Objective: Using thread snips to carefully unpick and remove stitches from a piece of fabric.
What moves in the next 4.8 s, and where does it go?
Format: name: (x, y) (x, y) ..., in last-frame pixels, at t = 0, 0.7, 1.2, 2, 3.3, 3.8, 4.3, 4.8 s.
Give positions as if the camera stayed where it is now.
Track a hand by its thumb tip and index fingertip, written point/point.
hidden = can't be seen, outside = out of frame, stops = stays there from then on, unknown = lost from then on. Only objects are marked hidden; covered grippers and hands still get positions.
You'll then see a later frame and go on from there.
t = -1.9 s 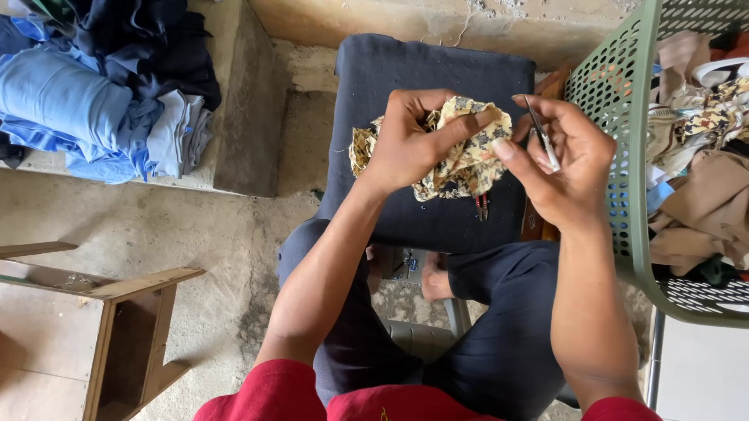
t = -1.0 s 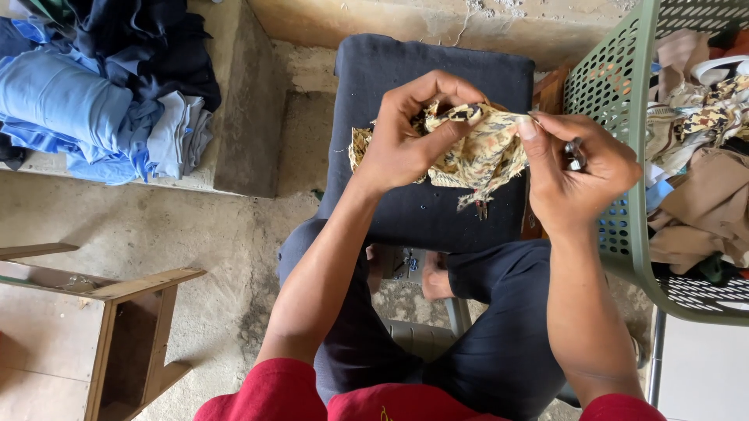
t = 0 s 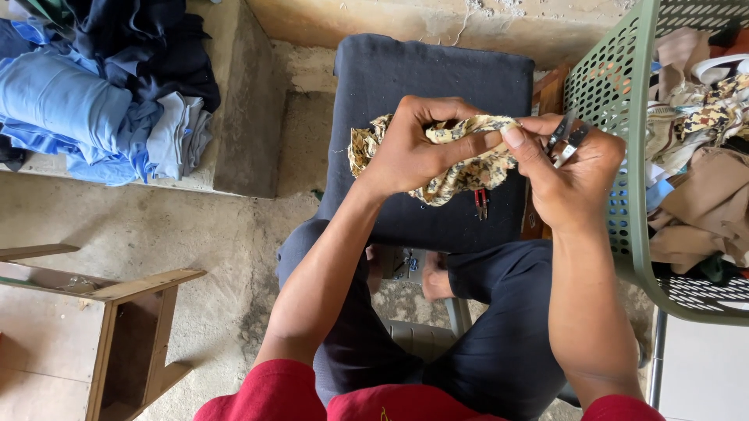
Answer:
black and white thread snips: (566, 140) (525, 131) (520, 128) (522, 124) (560, 141) (550, 148) (550, 136) (517, 132)
left hand: (491, 142)/(496, 129) (481, 122)/(487, 117) (481, 123)/(487, 117) (484, 115)/(493, 108) (486, 145)/(498, 126) (487, 153)/(493, 145) (487, 141)/(493, 136) (484, 128)/(491, 121)
right hand: (511, 132)/(519, 127) (534, 130)/(512, 117) (527, 133)/(509, 156) (533, 127)/(518, 165) (512, 138)/(520, 143) (503, 141)/(502, 140) (580, 117)/(523, 107) (521, 131)/(506, 121)

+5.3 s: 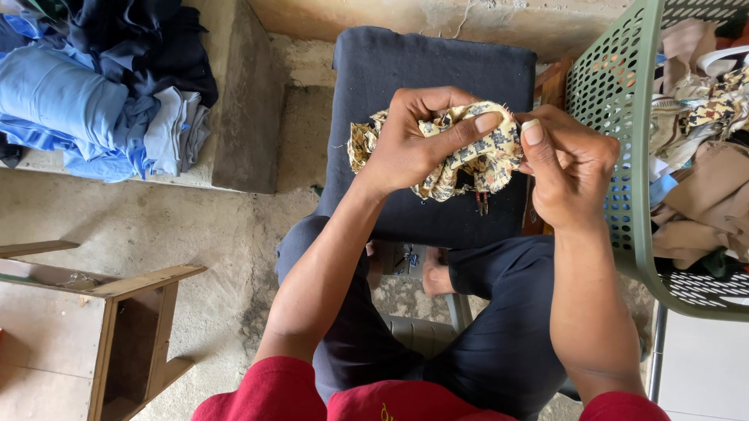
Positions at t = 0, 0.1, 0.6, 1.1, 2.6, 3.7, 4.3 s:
left hand: (488, 124)/(498, 116) (488, 125)/(498, 117) (488, 126)/(498, 117) (486, 127)/(495, 117) (489, 132)/(493, 124) (490, 140)/(494, 132) (493, 141)/(493, 133)

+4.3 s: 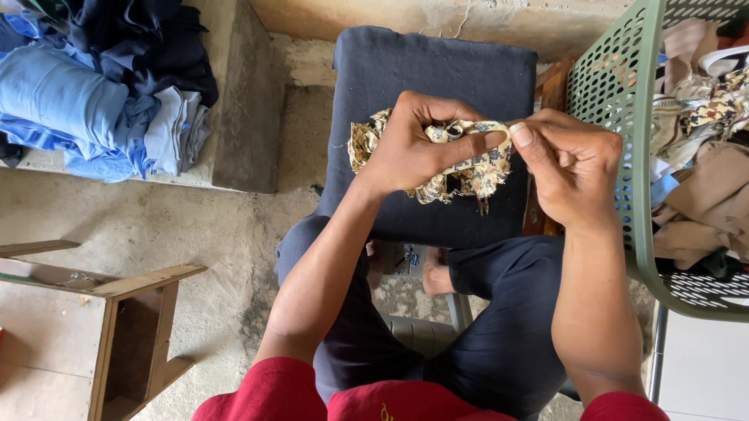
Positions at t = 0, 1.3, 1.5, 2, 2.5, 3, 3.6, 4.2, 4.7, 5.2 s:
cream patterned fabric piece: (468, 161) (462, 166) (472, 163) (495, 145) (491, 154) (481, 162) (465, 153) (467, 169) (470, 163) (472, 157)
black and white thread snips: (513, 131) (552, 131) (559, 125) (576, 120) (586, 121) (581, 121) (563, 129) (559, 140) (570, 117) (532, 129)
left hand: (494, 140)/(495, 132) (484, 124)/(487, 130) (501, 159)/(492, 111) (493, 125)/(488, 94) (502, 108)/(497, 131) (513, 150)/(516, 139) (491, 135)/(499, 125) (499, 159)/(507, 145) (502, 151)/(505, 145) (493, 131)/(498, 130)
right hand: (517, 128)/(510, 134) (508, 131)/(509, 130) (514, 124)/(515, 118) (526, 112)/(533, 116) (532, 119)/(541, 118) (527, 121)/(533, 120) (517, 139)/(522, 120) (509, 137)/(507, 137) (545, 123)/(526, 119) (544, 124)/(525, 98)

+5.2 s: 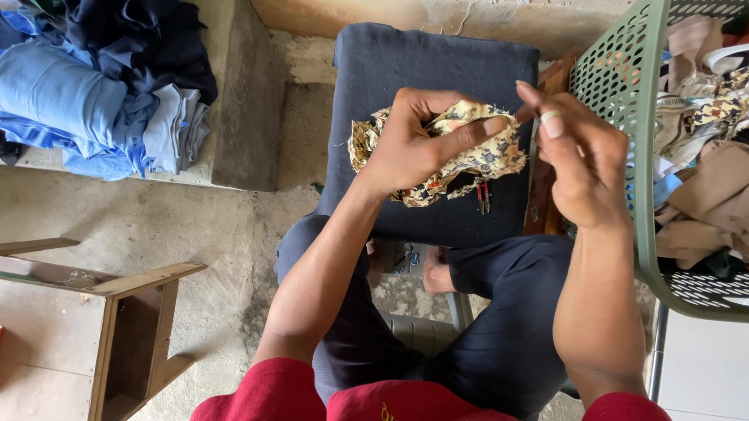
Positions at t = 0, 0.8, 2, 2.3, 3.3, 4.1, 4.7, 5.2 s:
black and white thread snips: (534, 126) (515, 119) (512, 118) (513, 118) (514, 125) (517, 126) (547, 152) (550, 150)
left hand: (495, 128)/(499, 127) (494, 128)/(498, 125) (493, 128)/(498, 124) (492, 129)/(499, 121) (493, 140)/(498, 132) (493, 138)/(498, 132) (496, 141)/(490, 145) (496, 141)/(491, 144)
right hand: (546, 121)/(527, 95) (524, 123)/(515, 117) (522, 122)/(514, 115) (521, 121)/(513, 118) (522, 128)/(509, 124) (525, 125)/(512, 121) (516, 127)/(509, 117) (523, 123)/(515, 121)

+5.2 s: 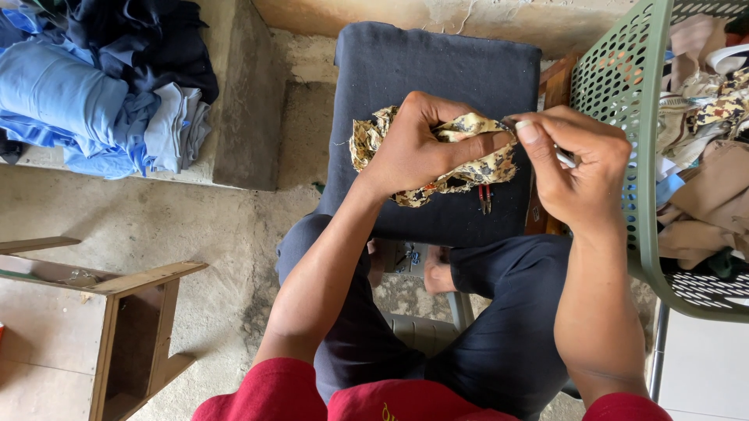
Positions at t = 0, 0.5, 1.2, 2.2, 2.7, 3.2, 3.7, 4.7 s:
cream patterned fabric piece: (470, 161) (475, 151) (469, 148) (478, 135) (476, 145) stops
black and white thread snips: (552, 150) (552, 134) (561, 123) (527, 123) (527, 122) (529, 122) (529, 123) (526, 128)
left hand: (499, 141)/(494, 144) (484, 123)/(490, 120) (487, 132)/(491, 128) (476, 114)/(488, 104) (485, 116)/(495, 110) (486, 118)/(497, 111) stops
right hand: (526, 122)/(517, 121) (510, 144)/(522, 142) (543, 132)/(524, 123) (530, 129)/(526, 111) (526, 126)/(525, 112) (529, 124)/(525, 117) (535, 126)/(530, 115) (529, 129)/(525, 120)

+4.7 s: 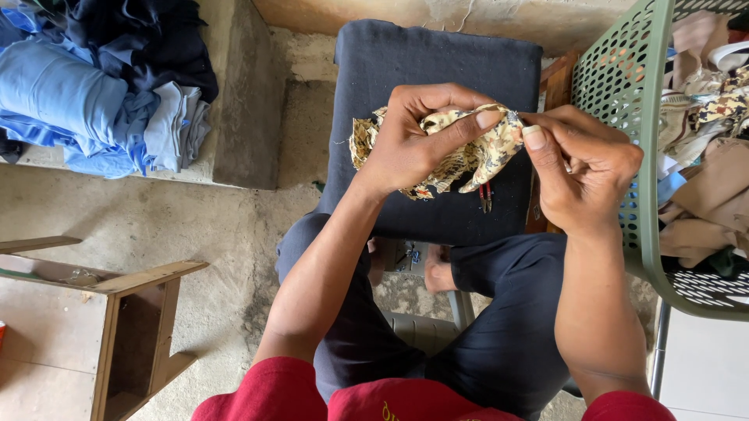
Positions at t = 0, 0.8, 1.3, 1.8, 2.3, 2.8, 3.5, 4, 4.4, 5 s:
black and white thread snips: (527, 126) (526, 125) (525, 125) (528, 131) (546, 150) stops
left hand: (489, 121)/(500, 112) (486, 125)/(497, 113) (487, 125)/(499, 113) (488, 127)/(498, 119) (487, 123)/(494, 124) (487, 125)/(495, 126) (486, 125)/(495, 122) (485, 131)/(490, 134) stops

